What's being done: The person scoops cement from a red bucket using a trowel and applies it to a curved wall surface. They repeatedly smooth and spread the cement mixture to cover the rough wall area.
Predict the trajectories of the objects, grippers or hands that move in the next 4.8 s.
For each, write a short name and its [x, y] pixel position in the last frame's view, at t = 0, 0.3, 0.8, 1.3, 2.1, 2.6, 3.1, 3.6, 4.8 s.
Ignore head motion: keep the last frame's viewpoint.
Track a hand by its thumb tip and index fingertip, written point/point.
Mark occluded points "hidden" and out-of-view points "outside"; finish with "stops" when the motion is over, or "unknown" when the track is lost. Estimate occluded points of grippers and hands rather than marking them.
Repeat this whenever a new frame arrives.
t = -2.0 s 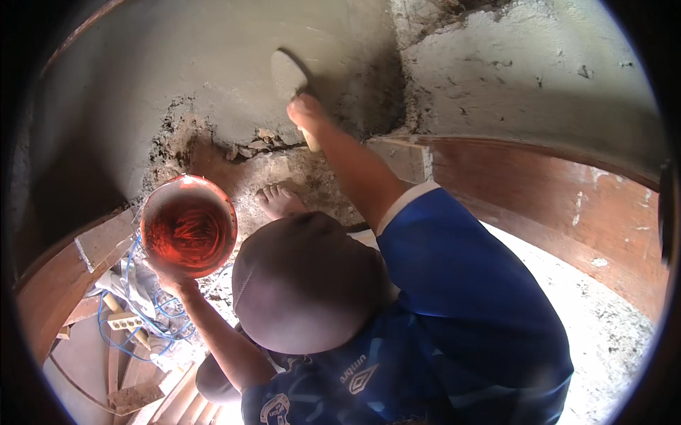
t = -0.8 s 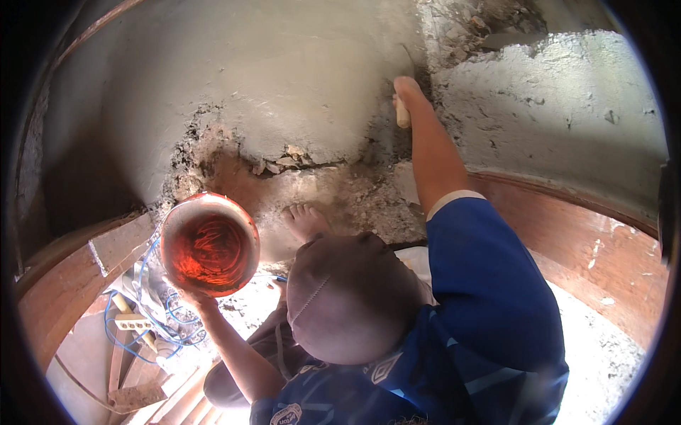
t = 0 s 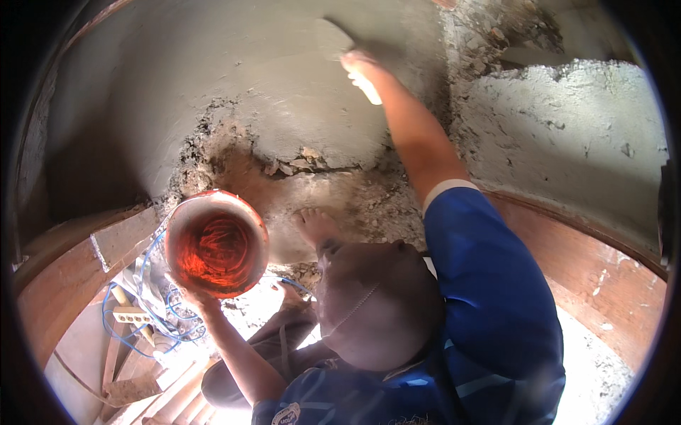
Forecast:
red plastic bucket: [217, 244] [218, 244] [218, 245] [220, 244] [154, 368] [166, 339] [167, 349] [173, 344] [165, 352]
metal trowel with wooden handle: [342, 48] [377, 56] [269, 70] [203, 44] [376, 91] hidden hidden hidden hidden
left hand: [168, 277]/[178, 261] [169, 276]/[176, 255] [172, 273]/[179, 261] [174, 269]/[188, 261] [143, 387]/[158, 400] [159, 362]/[150, 359] [152, 371]/[151, 368] [153, 369]/[152, 366] [155, 379]/[152, 372]
right hand: [342, 58]/[347, 59] [373, 59]/[374, 63] [265, 74]/[269, 77] [209, 66]/[223, 60] [367, 130]/[377, 122] outside/[128, 385] unknown

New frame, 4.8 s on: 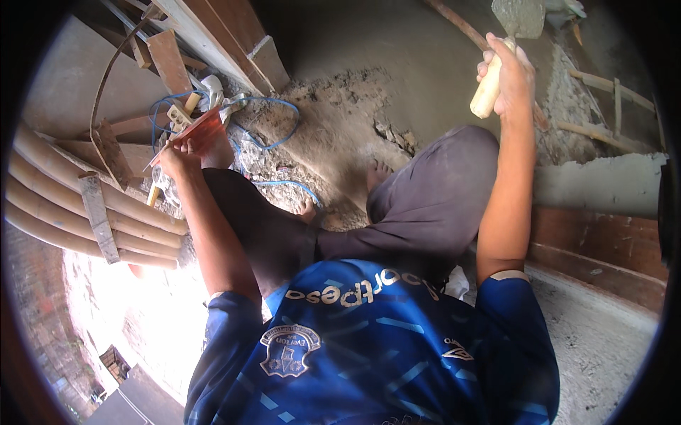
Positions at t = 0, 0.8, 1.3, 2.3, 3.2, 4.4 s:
red plastic bucket: [202, 139] [216, 133] [210, 133] [203, 115] [189, 96] [186, 84]
metal trowel with wooden handle: [514, 31] [512, 47] [507, 45] [504, 36] [507, 32] [512, 39]
left hand: [168, 141]/[172, 138] [174, 133]/[178, 130] [177, 133]/[177, 129] [177, 128]/[174, 135] [170, 134]/[170, 135] [164, 127]/[165, 124]

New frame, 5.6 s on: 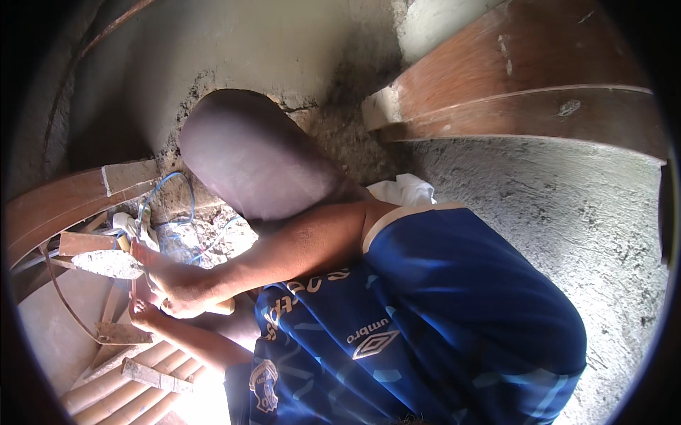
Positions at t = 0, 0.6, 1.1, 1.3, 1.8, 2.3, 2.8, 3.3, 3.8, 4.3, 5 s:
red plastic bucket: [148, 266] [127, 289] [224, 332] hidden hidden hidden hidden hidden hidden hidden hidden
metal trowel with wooden handle: [122, 267] [122, 196] [102, 182] [90, 212] [119, 299] [119, 267] [53, 210] [86, 149] [87, 163] [83, 165] [155, 243]
left hand: [134, 297]/[133, 294] [131, 325]/[136, 326] [225, 320]/[225, 315] [229, 292]/[230, 287] [223, 272]/[223, 268] [224, 266]/[224, 263] [226, 262]/[226, 260] [225, 264]/[224, 263] [224, 260]/[223, 258] [225, 261]/[223, 259] [238, 289]/[236, 288]
right hand: [167, 297]/[141, 263] [152, 247]/[157, 233] [146, 236]/[152, 211] [148, 258]/[148, 234] [176, 296]/[166, 283] [177, 279]/[172, 263] [116, 229]/[114, 209] [136, 188]/[139, 169] [139, 203]/[135, 183] [140, 201]/[140, 182] [210, 246]/[192, 243]

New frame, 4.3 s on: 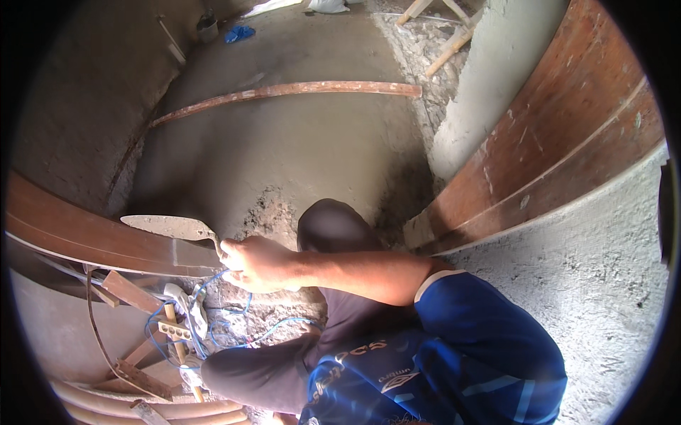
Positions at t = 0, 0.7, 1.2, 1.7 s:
metal trowel with wooden handle: [186, 228] [223, 315] [236, 328] [239, 326]
left hand: [271, 353]/[268, 352] [278, 380]/[275, 380] [282, 393]/[280, 394] [291, 404]/[288, 404]
right hand: [233, 276]/[235, 262] [274, 330]/[258, 324] [281, 321]/[278, 312] [284, 320]/[281, 312]

